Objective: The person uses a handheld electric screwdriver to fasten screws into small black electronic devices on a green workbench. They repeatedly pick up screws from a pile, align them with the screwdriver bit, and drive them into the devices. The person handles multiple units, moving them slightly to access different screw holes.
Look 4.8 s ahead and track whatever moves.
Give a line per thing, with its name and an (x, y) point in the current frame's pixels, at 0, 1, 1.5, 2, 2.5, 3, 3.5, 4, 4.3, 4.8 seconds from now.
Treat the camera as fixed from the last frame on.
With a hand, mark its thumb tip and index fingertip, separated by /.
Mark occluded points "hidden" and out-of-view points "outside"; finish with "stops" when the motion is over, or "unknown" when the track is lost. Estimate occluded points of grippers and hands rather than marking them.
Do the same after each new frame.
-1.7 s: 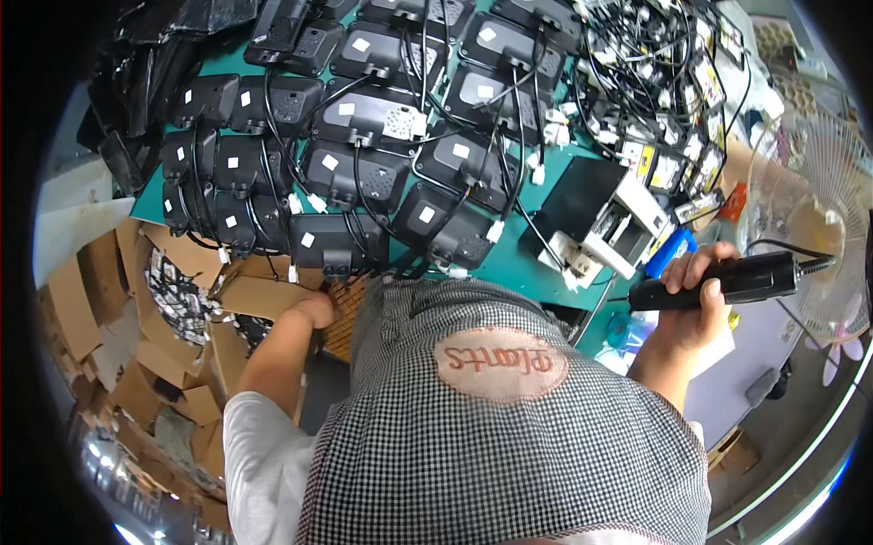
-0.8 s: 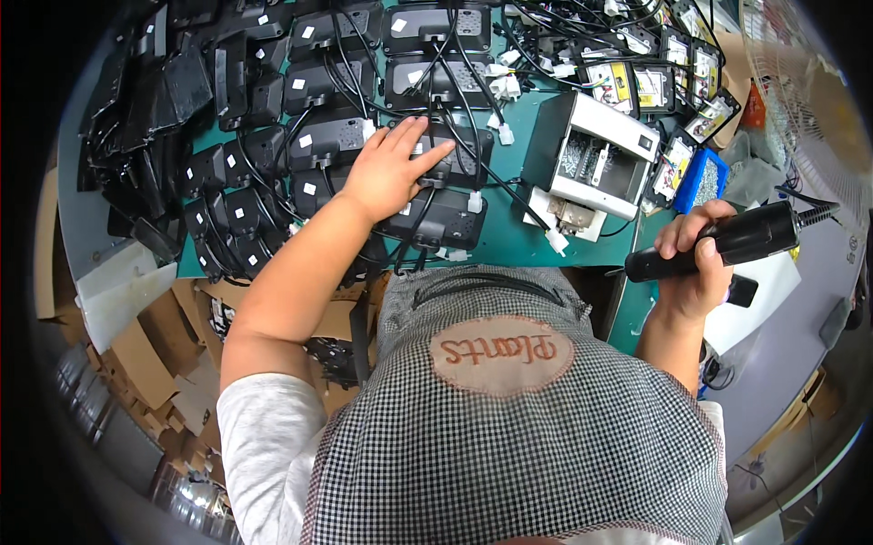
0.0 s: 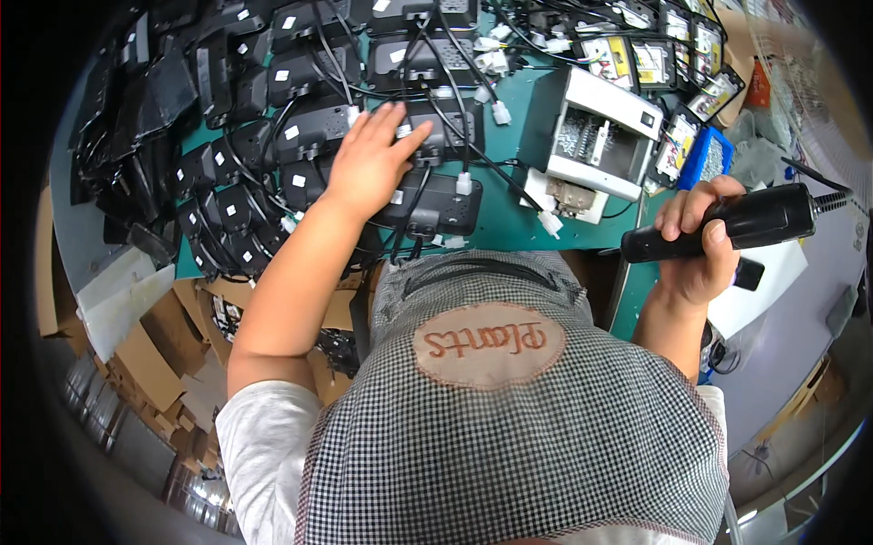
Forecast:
black electric screwdriver: (723, 225) (702, 238) (717, 238) (724, 222) (716, 206) (716, 215) (715, 222) (654, 282) (527, 350) (506, 400)
handful of small silver screws: hidden hidden hidden hidden hidden outside outside (406, 139) (423, 273) (430, 333)
left hand: (403, 163)/(430, 125) (322, 198)/(318, 189) (389, 85)/(386, 71) outside outside outside outside (364, 112)/(416, 96) (385, 252)/(437, 236) (405, 320)/(448, 308)
right hand: (718, 232)/(716, 177) (709, 243)/(714, 188) (709, 245)/(714, 191) (712, 227)/(711, 191) (701, 205)/(698, 183) (702, 217)/(700, 191) (699, 227)/(699, 196) (674, 330)/(703, 250) (556, 418)/(569, 365) (530, 439)/(526, 410)

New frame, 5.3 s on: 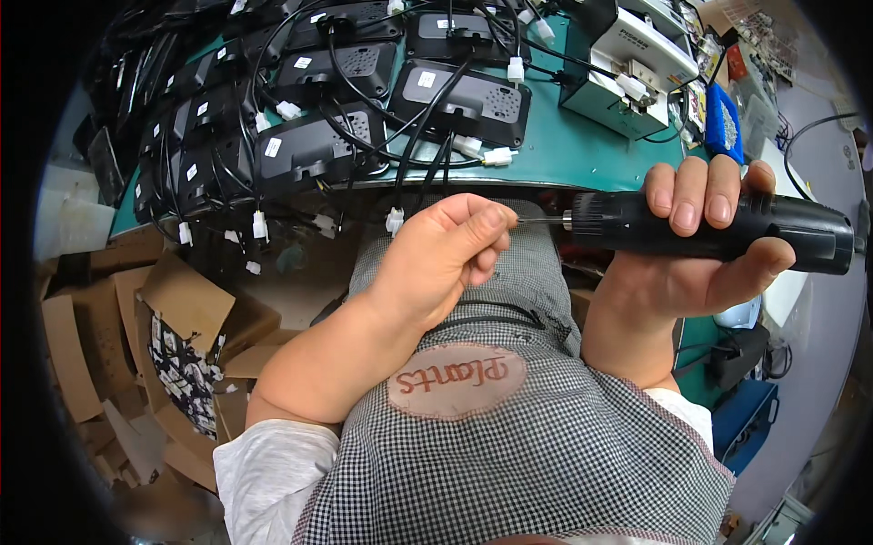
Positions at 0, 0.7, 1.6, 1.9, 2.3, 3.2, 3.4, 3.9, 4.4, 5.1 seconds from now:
black electric screwdriver: (709, 228) (707, 105) (630, 34) (609, 23) (618, 24) (621, 27) (682, 69) (721, 78) (741, 112) (637, 146)
left hand: (494, 208)/(507, 219) (465, 120)/(471, 109) (455, 121)/(454, 103) (457, 122)/(455, 105) unknown
right hand: (787, 284)/(769, 160) (762, 127)/(725, 58) (569, 14)/(591, 11) (550, 8)/(580, 2) (542, 21)/(569, 13) (576, 16)/(591, 15) (669, 37)/(672, 23) (732, 91)/(690, 41) (792, 166)/(740, 72) (790, 236)/(721, 62)

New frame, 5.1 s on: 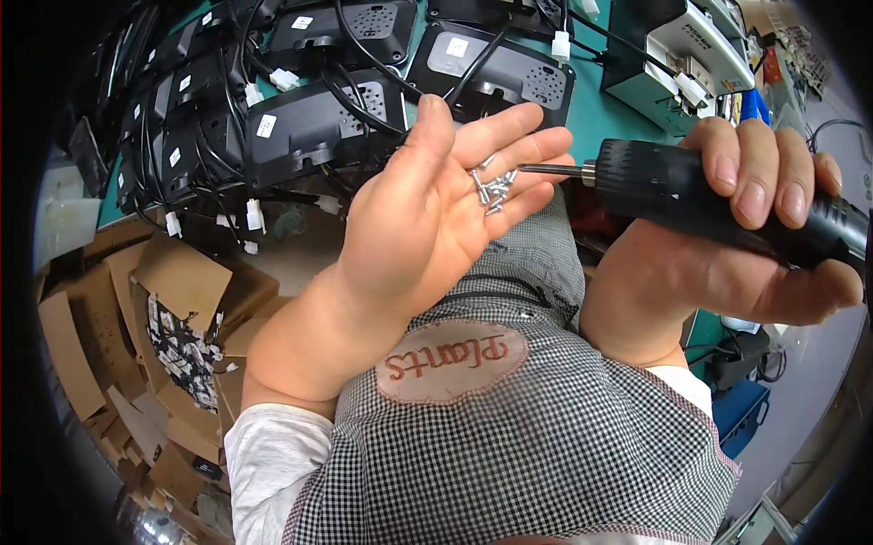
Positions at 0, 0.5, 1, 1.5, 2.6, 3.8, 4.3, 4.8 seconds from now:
black electric screwdriver: (730, 202) (723, 185) (734, 185) (742, 182) (705, 120) (669, 94) (687, 93) (689, 77)
handful of small silver screws: (492, 187) (488, 201) hidden hidden hidden (456, 169) hidden hidden
black electronic device with cable: (492, 78) (492, 78) (492, 78) (492, 78) (494, 76) (473, 62) stops
left hand: (418, 97)/(533, 119) (475, 136)/(537, 144) (512, 162)/(523, 182) (545, 145)/(552, 179) (480, 107)/(473, 74) (372, 89)/(491, 102) (459, 140)/(478, 149) (476, 136)/(488, 144)
right hand: (830, 331)/(843, 176) (817, 288)/(798, 141) (824, 268)/(798, 147) (829, 266)/(802, 150) (722, 138)/(693, 62) (816, 170)/(730, 13) (816, 163)/(734, 22) (821, 131)/(735, 4)

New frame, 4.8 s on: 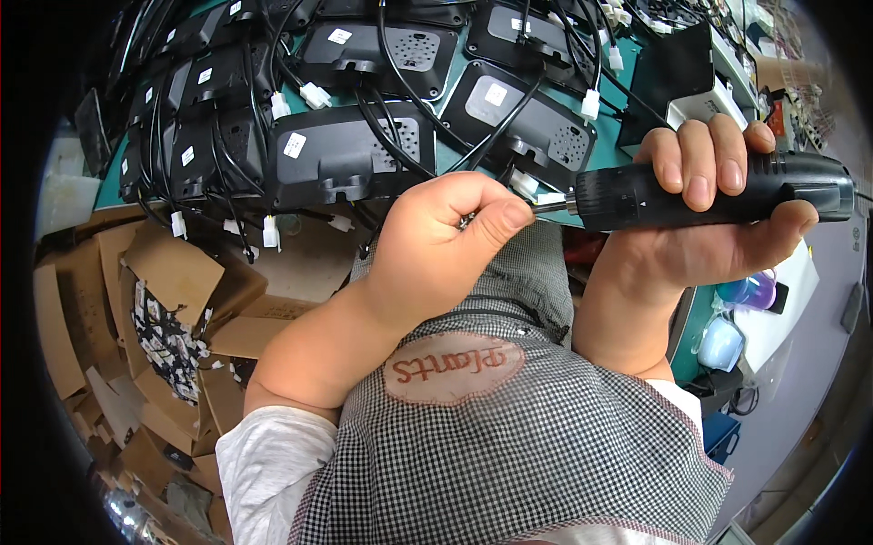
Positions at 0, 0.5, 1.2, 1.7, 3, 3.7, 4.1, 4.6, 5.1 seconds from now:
black electric screwdriver: (712, 192) (643, 8) outside (688, 30) (709, 114) (678, 80) (613, 27) (583, 19) (724, 117)
black electronic device with cable: (522, 125) (514, 118) (506, 119) (515, 116) (515, 116) (513, 121) (488, 117) (472, 139) (520, 125)
left hand: (519, 203)/(522, 204) (513, 217)/(498, 142) (511, 213)/(491, 139) (444, 127)/(496, 126) (486, 163)/(502, 169) (520, 211)/(491, 135) (525, 214)/(497, 129) (521, 210)/(497, 162) (412, 121)/(492, 124)
right hand: (807, 250)/(772, 141) outside outside (792, 52)/outside (818, 165)/(757, 54) (800, 126)/(722, 15) (587, 17)/outside (447, 98)/(464, 22) (841, 187)/(813, 69)

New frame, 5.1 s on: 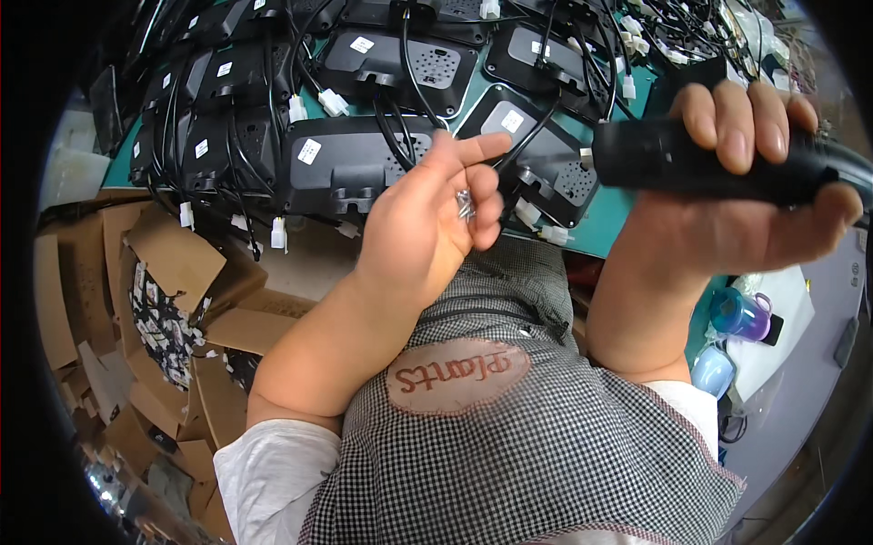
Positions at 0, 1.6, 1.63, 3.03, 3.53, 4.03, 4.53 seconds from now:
black electric screwdriver: (730, 163) (685, 173) (685, 171) (675, 99) (667, 120) (619, 98) (585, 120)
black electronic device with cable: (355, 163) (355, 163) (355, 163) (408, 162) (393, 171) stops
left hand: (429, 140)/(506, 149) (457, 223)/(456, 230) (458, 224)/(453, 227) (372, 222)/(407, 156) (353, 228)/(392, 165) (353, 229)/(387, 165) (359, 227)/(387, 165)
right hand: (838, 236)/(823, 123) (820, 238)/(755, 91) (821, 236)/(754, 87) (742, 147)/(687, 45) (776, 202)/(716, 51) (664, 142)/(619, 38) (468, 162)/(526, 44)

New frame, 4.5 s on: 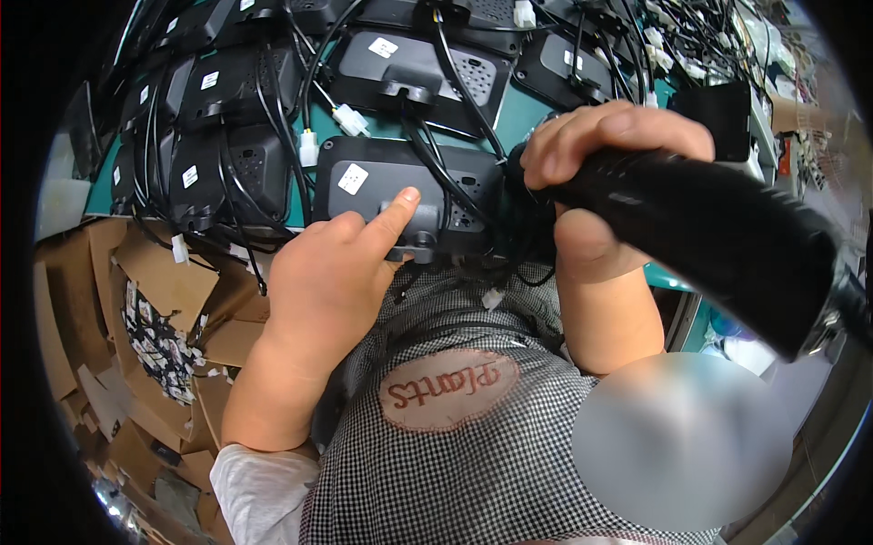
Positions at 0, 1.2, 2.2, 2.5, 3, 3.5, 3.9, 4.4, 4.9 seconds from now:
black electric screwdriver: (682, 225) (749, 290) (748, 225) (726, 196) (719, 176) (717, 179) (699, 148) (754, 243) (728, 274)
handful of small silver screws: hidden hidden hidden hidden hidden hidden hidden (419, 184) (452, 279)
black electronic device with cable: (412, 195) (402, 204) (438, 210) (452, 209) (451, 208) (448, 209) (450, 218) (455, 227) (455, 227)
left hand: (380, 260)/(411, 195) (494, 263)/(500, 260) (477, 158)/(471, 141) (486, 157)/(489, 134) (489, 160)/(489, 137) (488, 161)/(484, 141) (482, 160)/(478, 141) (339, 94)/(447, 101) (371, 202)/(489, 178)
right hand: (556, 251)/(618, 106) (828, 385)/(833, 256) (809, 294)/(798, 181) (762, 228)/(736, 133) (733, 196)/(705, 106) (684, 199)/(668, 91) (607, 154)/(616, 76) (847, 341)/(852, 216) (814, 339)/(813, 223)

